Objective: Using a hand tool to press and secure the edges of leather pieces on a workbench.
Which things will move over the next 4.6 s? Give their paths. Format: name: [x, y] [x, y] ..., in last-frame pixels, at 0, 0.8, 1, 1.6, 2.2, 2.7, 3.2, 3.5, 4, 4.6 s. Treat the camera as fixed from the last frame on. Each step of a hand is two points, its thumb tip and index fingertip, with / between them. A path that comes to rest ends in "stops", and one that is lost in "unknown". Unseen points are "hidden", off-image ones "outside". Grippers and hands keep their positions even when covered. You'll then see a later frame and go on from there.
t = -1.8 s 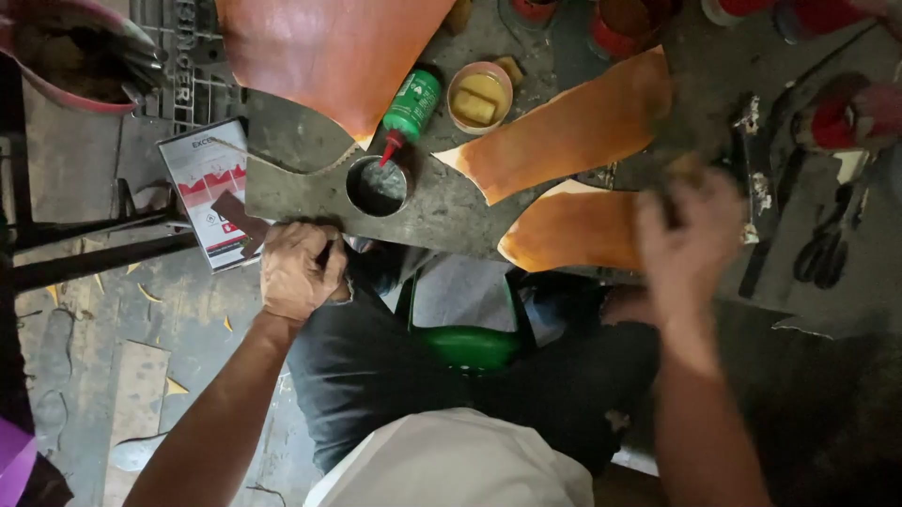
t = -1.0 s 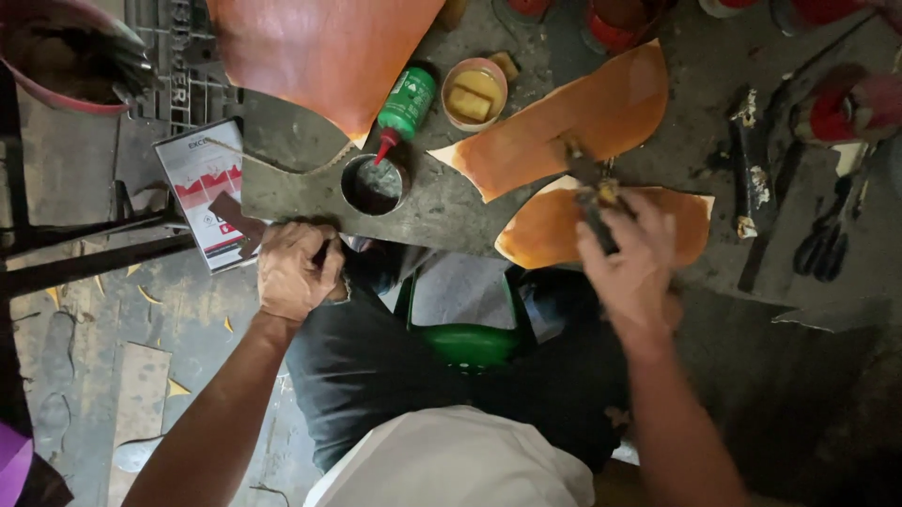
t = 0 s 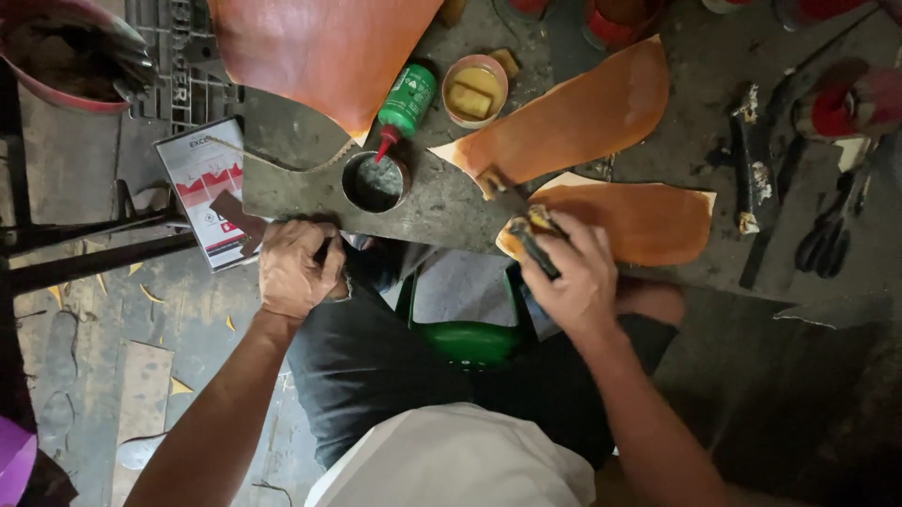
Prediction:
black-and-yellow pliers gripping a small sponge: [526, 224] [677, 174] [712, 145] [715, 140] [687, 180] [682, 167] [686, 169] [718, 139] [698, 140] [629, 200]
right hand: [519, 251]/[532, 239] [659, 201]/[678, 187] [688, 172]/[707, 161] [685, 170]/[709, 157] [674, 209]/[691, 198] [660, 187]/[680, 185] [671, 195]/[689, 190] [697, 167]/[719, 156] [680, 169]/[698, 158] [617, 222]/[636, 214]

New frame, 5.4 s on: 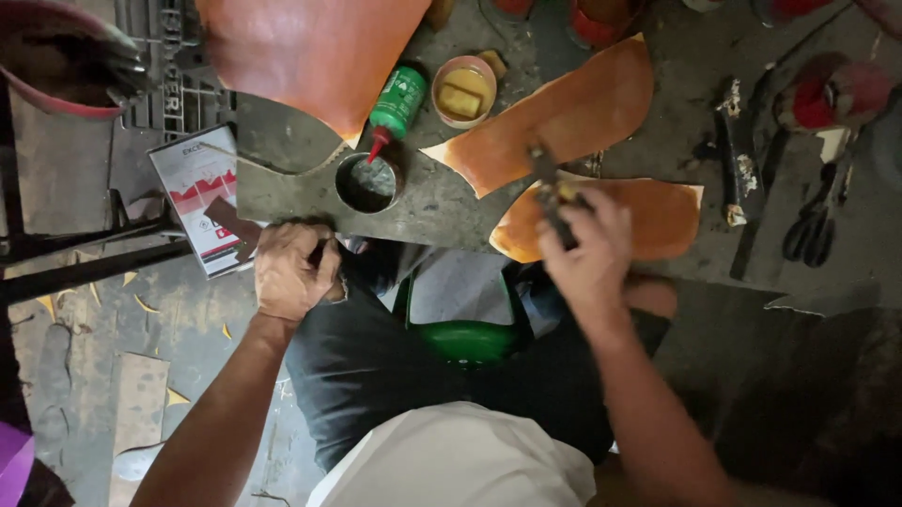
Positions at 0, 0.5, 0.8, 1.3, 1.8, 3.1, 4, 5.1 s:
black-and-yellow pliers gripping a small sponge: [555, 197] [576, 193] [672, 153] [499, 204] [619, 135] [647, 254] [530, 304] [566, 281]
left hand: [336, 238]/[332, 235] [335, 238]/[330, 233] [334, 239]/[331, 233] [332, 240]/[328, 234] [334, 239]/[330, 233] [327, 239]/[317, 254] [330, 237]/[319, 247] [331, 237]/[320, 246]
right hand: [545, 224]/[559, 216] [565, 218]/[582, 212] [646, 170]/[664, 171] [494, 229]/[508, 220] [607, 155]/[622, 150] [621, 264]/[648, 249] [535, 331]/[539, 323] [550, 310]/[566, 304]

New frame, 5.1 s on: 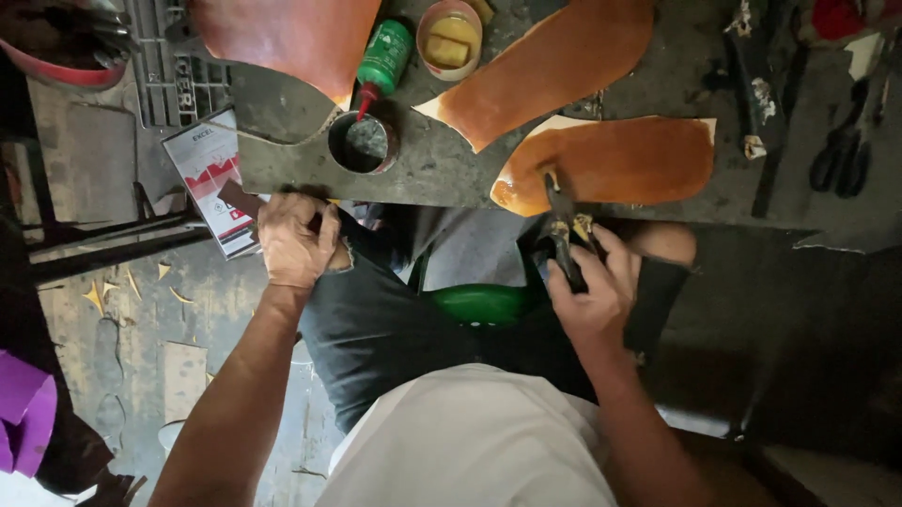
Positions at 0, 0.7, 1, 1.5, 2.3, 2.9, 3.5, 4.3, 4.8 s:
black-and-yellow pliers gripping a small sponge: [568, 228] [514, 248] [568, 245] [551, 245] [527, 263] [658, 249] [628, 251] [725, 227] [639, 238]
right hand: [553, 259]/[569, 252] [511, 280]/[521, 271] [554, 278]/[572, 269] [535, 279]/[552, 272] [526, 291]/[535, 284] [635, 274]/[656, 270] [606, 275]/[626, 271] [693, 249]/[720, 248] [623, 263]/[640, 259]

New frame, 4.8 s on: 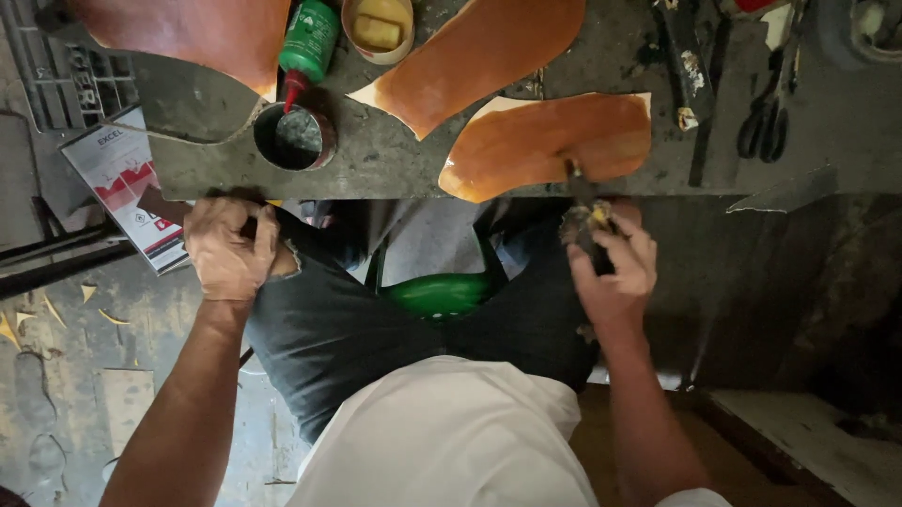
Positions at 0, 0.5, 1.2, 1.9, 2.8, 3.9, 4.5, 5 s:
black-and-yellow pliers gripping a small sponge: [588, 214] [656, 187] [655, 167] [516, 182] [479, 197] [524, 204] [580, 201] [615, 197]
right hand: [574, 240]/[591, 235] [629, 212]/[649, 208] [622, 190]/[643, 190] [508, 214]/[523, 204] [471, 232]/[487, 221] [508, 239]/[527, 230] [562, 232]/[578, 227] [592, 230]/[610, 221]

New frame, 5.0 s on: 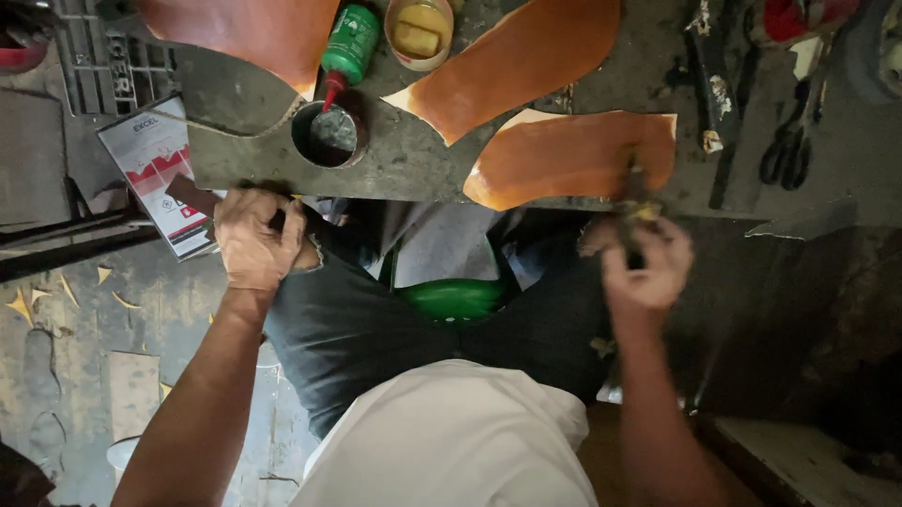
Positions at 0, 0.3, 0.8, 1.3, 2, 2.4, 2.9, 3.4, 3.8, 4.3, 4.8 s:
black-and-yellow pliers gripping a small sponge: [637, 213] [513, 237] [651, 234] [572, 231] [490, 139] [485, 116] [590, 60] [553, 60] [475, 113] [463, 139] [581, 48]
left hand: [298, 200]/[286, 210] [296, 199]/[287, 209] [298, 200]/[284, 214] [320, 208]/[306, 222] [325, 201]/[300, 215] [325, 192]/[299, 205] [313, 200]/[299, 217] [319, 200]/[302, 217] [321, 195]/[300, 213] [313, 197]/[298, 213] [318, 202]/[299, 214]
right hand: [612, 244]/[631, 236] [503, 271]/[518, 261] [629, 261]/[649, 257] [550, 262]/[570, 256] [483, 171]/[502, 155] [480, 144]/[496, 129] [569, 91]/[590, 74] [539, 100]/[559, 85] [471, 147]/[487, 130] [459, 174]/[470, 154] [570, 80]/[592, 67]

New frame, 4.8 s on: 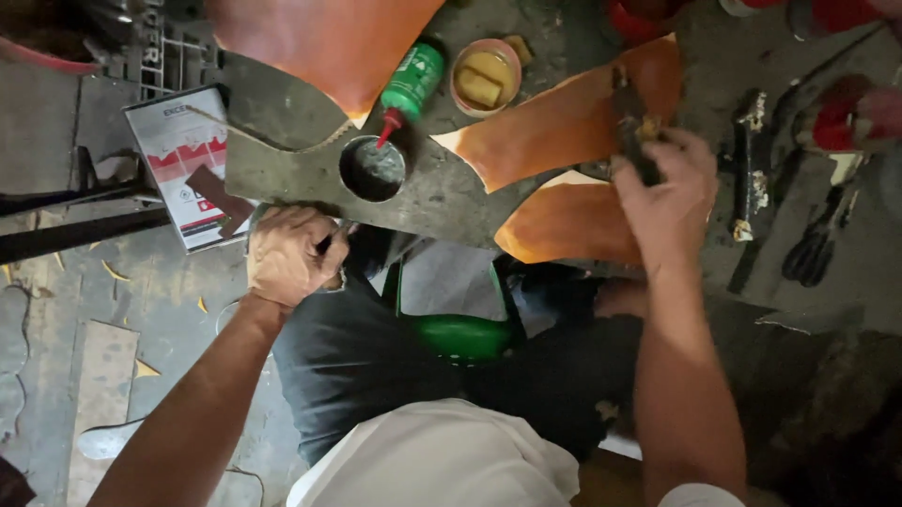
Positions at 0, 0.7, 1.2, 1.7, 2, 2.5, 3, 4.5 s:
black-and-yellow pliers gripping a small sponge: [637, 130] [604, 145] [714, 103] [693, 161] [695, 164] [687, 160] [584, 207] [548, 198]
left hand: [351, 234]/[328, 241] [341, 232]/[331, 245] [340, 231]/[329, 247] [343, 230]/[326, 247] [354, 231]/[331, 237] [355, 224]/[333, 233] [359, 217]/[332, 231] [357, 228]/[328, 234]
right hand: [620, 157]/[644, 149] [596, 182]/[609, 166] [686, 134]/[711, 127] [671, 193]/[691, 185] [678, 193]/[695, 191] [662, 191]/[685, 188] [573, 236]/[589, 231] [533, 224]/[551, 221]

